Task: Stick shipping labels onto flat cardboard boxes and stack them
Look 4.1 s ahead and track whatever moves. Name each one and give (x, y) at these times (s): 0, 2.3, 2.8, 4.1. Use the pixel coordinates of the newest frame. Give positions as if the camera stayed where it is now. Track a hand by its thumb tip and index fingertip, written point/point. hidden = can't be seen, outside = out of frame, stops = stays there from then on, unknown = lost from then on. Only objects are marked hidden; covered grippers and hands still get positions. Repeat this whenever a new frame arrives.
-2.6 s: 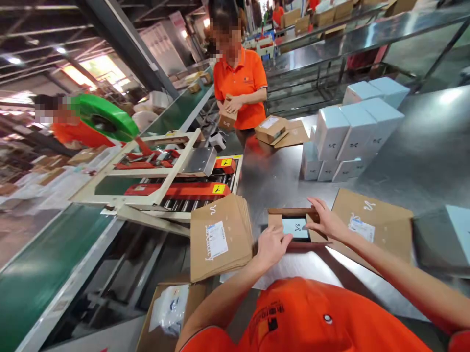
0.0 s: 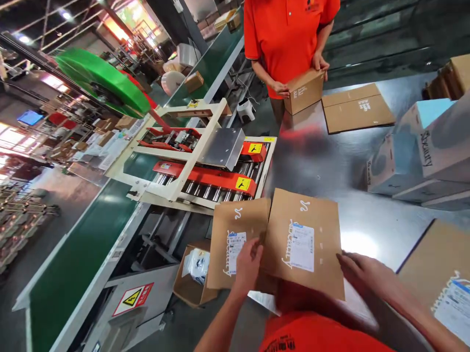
brown cardboard box with shipping label: (305, 242) (311, 229) stops
strip of clear tape: hidden hidden (245, 165) outside
left hand: (259, 244)/(259, 238) (255, 219)/(259, 216) (255, 217)/(258, 218) outside
right hand: (342, 254)/(339, 254) (236, 164)/(238, 166) (255, 161)/(263, 162) (313, 342)/(304, 334)

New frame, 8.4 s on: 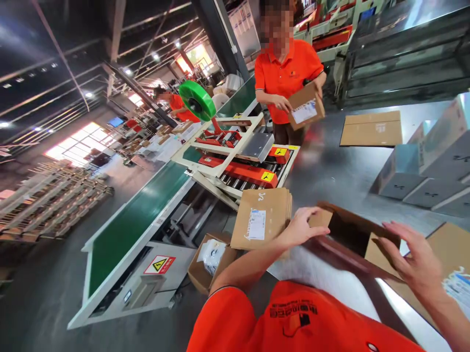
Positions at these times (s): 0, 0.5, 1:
brown cardboard box with shipping label: (352, 242) (346, 251) (334, 227)
left hand: (332, 228)/(323, 211) (317, 240)/(311, 217) (316, 201)/(316, 194)
right hand: (383, 246)/(386, 230) (368, 217)/(369, 222) outside

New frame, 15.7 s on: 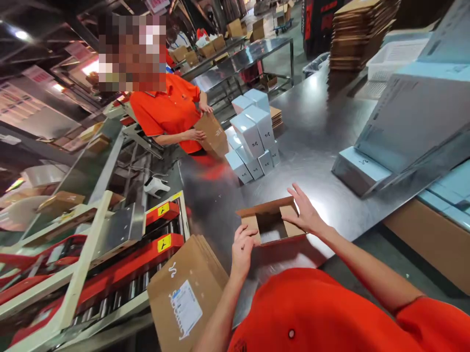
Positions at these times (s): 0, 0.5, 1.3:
brown cardboard box with shipping label: (273, 231) (274, 248) (264, 226)
small light blue product box: (360, 171) (360, 171) (338, 164)
left hand: (251, 230)/(258, 237) (255, 253)/(247, 238) (235, 216)/(237, 211)
right hand: (283, 217)/(286, 191) (284, 206)/(285, 211) (349, 177)/(346, 164)

